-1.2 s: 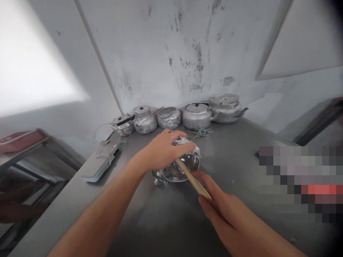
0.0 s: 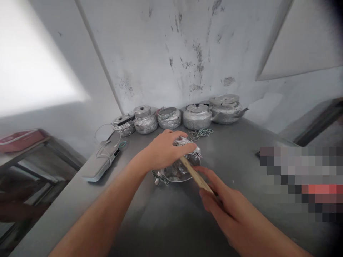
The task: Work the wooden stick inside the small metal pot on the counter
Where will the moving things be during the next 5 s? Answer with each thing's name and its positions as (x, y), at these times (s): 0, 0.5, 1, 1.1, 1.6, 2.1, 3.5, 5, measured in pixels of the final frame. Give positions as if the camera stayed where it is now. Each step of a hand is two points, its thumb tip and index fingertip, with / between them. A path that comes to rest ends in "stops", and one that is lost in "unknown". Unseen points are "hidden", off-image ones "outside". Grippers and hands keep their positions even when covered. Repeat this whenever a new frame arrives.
right hand: (199, 188)/(188, 170) (200, 191)/(188, 171) (199, 189)/(189, 171) (200, 188)/(190, 170) (201, 187)/(192, 173) (200, 189)/(191, 173) (200, 191)/(190, 177) (199, 191)/(191, 177)

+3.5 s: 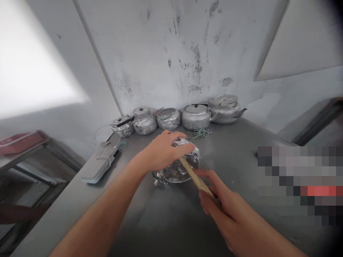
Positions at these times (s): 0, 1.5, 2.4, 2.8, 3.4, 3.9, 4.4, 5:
wooden stick: (199, 183) (196, 186) (198, 183) (195, 185) (196, 185) (196, 185) (195, 189) (195, 210)
right hand: (199, 191)/(190, 178) (198, 192)/(190, 178) (199, 191)/(188, 176) (197, 194)/(188, 178) (197, 193)/(189, 179) (199, 190)/(195, 194) (196, 188)/(192, 189) (182, 195)/(181, 206)

